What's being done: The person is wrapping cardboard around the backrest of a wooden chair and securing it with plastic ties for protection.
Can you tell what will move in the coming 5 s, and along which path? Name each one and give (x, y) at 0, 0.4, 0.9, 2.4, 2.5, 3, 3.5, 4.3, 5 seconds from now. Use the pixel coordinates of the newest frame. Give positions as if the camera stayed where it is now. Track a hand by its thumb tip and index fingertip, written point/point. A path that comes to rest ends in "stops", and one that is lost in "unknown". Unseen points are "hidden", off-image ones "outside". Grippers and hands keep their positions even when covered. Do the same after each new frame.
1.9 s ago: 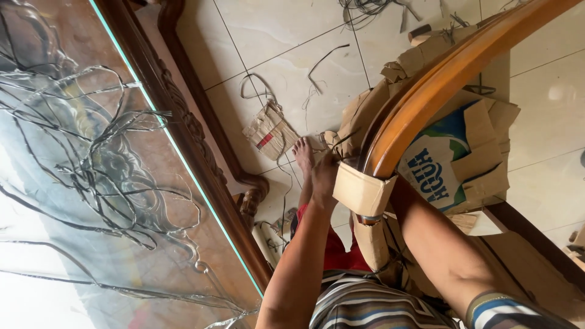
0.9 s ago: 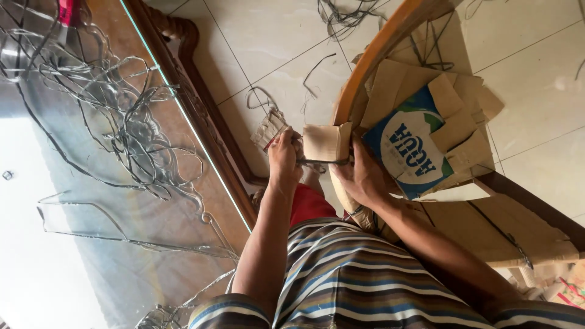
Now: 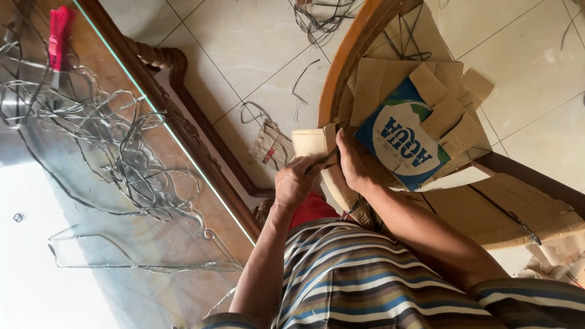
gray plastic tie: (324, 162) (316, 159) (322, 173) (314, 165) (314, 164) (311, 158) (313, 155) (331, 92) (333, 104)
left hand: (327, 165)/(318, 165) (303, 164)/(301, 166) (295, 154)/(302, 165) (281, 145)/(293, 143) (280, 145)/(291, 142) (279, 143)/(290, 135) (279, 137)/(292, 135) (325, 122)/(325, 128) (337, 125)/(336, 131)
right hand: (333, 135)/(336, 130) (322, 106)/(328, 109) (297, 113)/(305, 114) (319, 110)/(321, 106) (322, 112)/(324, 107) (341, 132)/(336, 126) (330, 139)/(327, 140) (351, 119)/(344, 122) (328, 144)/(325, 150)

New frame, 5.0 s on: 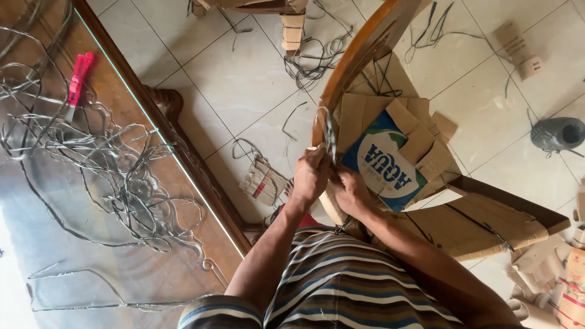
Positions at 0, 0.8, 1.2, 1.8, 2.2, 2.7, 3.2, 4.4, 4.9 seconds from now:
gray plastic tie: (330, 139) (328, 137) (334, 157) (322, 156) (316, 150) (320, 165) (319, 164) (302, 166) (302, 163)
left hand: (334, 157)/(333, 162) (346, 154)/(340, 171) (329, 151)/(329, 163) (328, 153)/(328, 165) (317, 146)/(325, 153) (319, 148)/(317, 143) (318, 179)/(322, 161) (270, 170)/(267, 182) (270, 160)/(266, 173)
right hand: (327, 174)/(324, 180) (350, 137)/(346, 138) (363, 160)/(360, 166) (329, 170)/(328, 141) (325, 168)/(322, 158) (339, 171)/(332, 173) (326, 164)/(319, 166) (328, 152)/(326, 159) (339, 135)/(341, 151)

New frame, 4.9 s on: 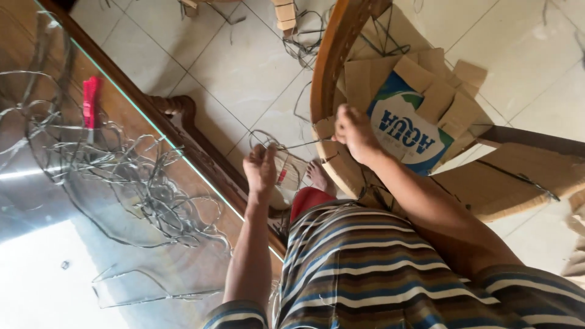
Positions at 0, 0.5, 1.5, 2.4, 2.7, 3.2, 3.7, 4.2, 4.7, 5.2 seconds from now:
wooden chair with curved backrest: (404, 143) (404, 143) (404, 143) (404, 143) (404, 143) (404, 143) (404, 143) (404, 143) (404, 143) (422, 131)
gray plastic tie: (306, 143) (308, 114) (332, 137) (318, 132) (319, 133) (320, 137) (320, 137) (325, 139) (328, 137) (329, 137)
left hand: (273, 146)/(272, 160) (282, 113)/(254, 105) (322, 137)/(325, 132) (316, 133)/(322, 138) (319, 144)/(308, 129) (316, 141)/(314, 145) (317, 136)/(322, 143) (300, 138)/(306, 140) (292, 131)/(294, 133) (337, 157)/(323, 153)
right hand: (340, 108)/(344, 124) (316, 134)/(317, 143) (353, 105)/(346, 112) (321, 138)/(321, 133) (323, 139)/(326, 137) (321, 147)/(322, 145) (321, 146)/(319, 143) (348, 129)/(353, 137) (383, 127)/(387, 123) (444, 182)/(447, 179)

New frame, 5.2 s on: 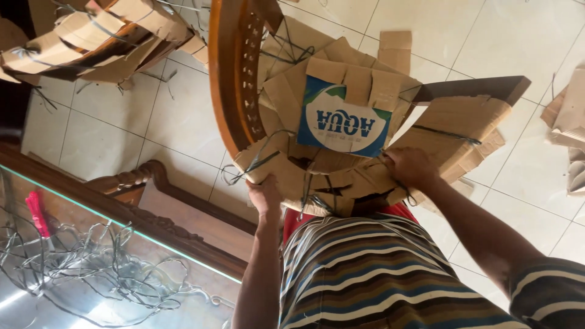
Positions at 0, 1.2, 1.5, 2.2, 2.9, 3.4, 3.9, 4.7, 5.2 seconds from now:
wooden chair with curved backrest: (334, 128) (348, 140) (363, 140) (401, 113) (350, 109) (341, 117) (358, 104) (340, 108) (335, 117)
left hand: (273, 177)/(261, 178) (319, 225)/(292, 234) (377, 230)/(363, 223) (406, 172)/(386, 204) (405, 189)/(407, 193) (381, 192)/(383, 206) (428, 152)/(435, 187) (443, 147)/(454, 174) (444, 147)/(456, 168)
right hand: (383, 162)/(387, 157) (417, 154)/(423, 156) (423, 157)/(426, 158) (539, 162)/(521, 167) (545, 48)/(529, 54) outside outside outside (332, 13)/(326, 16)

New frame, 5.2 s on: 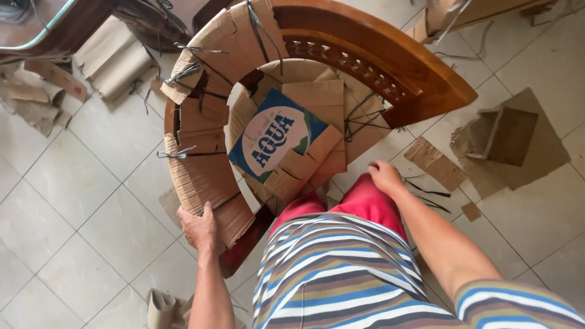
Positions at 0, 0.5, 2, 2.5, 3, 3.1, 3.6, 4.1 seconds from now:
wooden chair with curved backrest: (279, 128) (281, 140) (294, 127) (292, 133) (291, 134) (291, 134) (293, 118) (292, 119)
cardboard sheet with AQUA logo: (283, 144) (286, 142) (410, 41) (410, 40) (392, 42) (390, 41) (373, 46) (373, 44)
left hand: (208, 202)/(185, 205) (211, 202)/(188, 209) (209, 200)/(192, 208) (211, 201)/(192, 211) (211, 202)/(192, 212) (210, 202)/(192, 212) (252, 175)/(229, 167) (301, 149)/(292, 153)
right hand: (369, 167)/(371, 163) (339, 137)/(343, 125) (506, 56)/(508, 49) (504, 52)/(504, 50) (475, 66)/(487, 46) (462, 64)/(456, 49) (420, 73)/(436, 53) (421, 70)/(443, 52)

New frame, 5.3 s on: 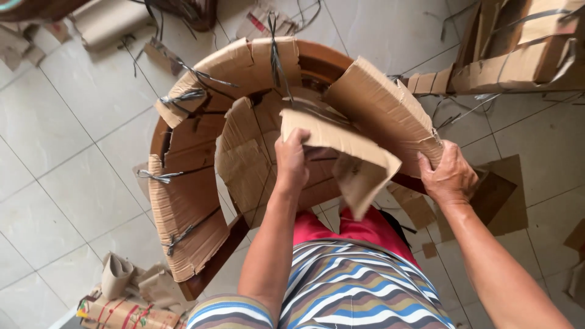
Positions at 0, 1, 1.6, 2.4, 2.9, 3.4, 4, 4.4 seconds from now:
cardboard sheet with AQUA logo: (388, 110) (405, 113) (392, 116) (409, 108) (412, 116) (436, 111) stops
plain brown folded cardboard sheet: (340, 154) (351, 118) (320, 166) (349, 154) (387, 135) (387, 115) (385, 115) (389, 110)
left hand: (308, 134)/(306, 136) (315, 80)/(321, 54) (275, 202)/(272, 208) (383, 187)/(378, 170) (419, 172)/(419, 163) (435, 138)/(424, 149) (438, 146)/(425, 156) (400, 113)/(361, 115)
right hand: (422, 157)/(443, 146) (420, 161)/(436, 146) (417, 162)/(439, 147) (425, 155)/(434, 139) (439, 151)/(438, 136) (475, 167)/(459, 152) (456, 170)/(449, 171) (460, 160)/(448, 163)

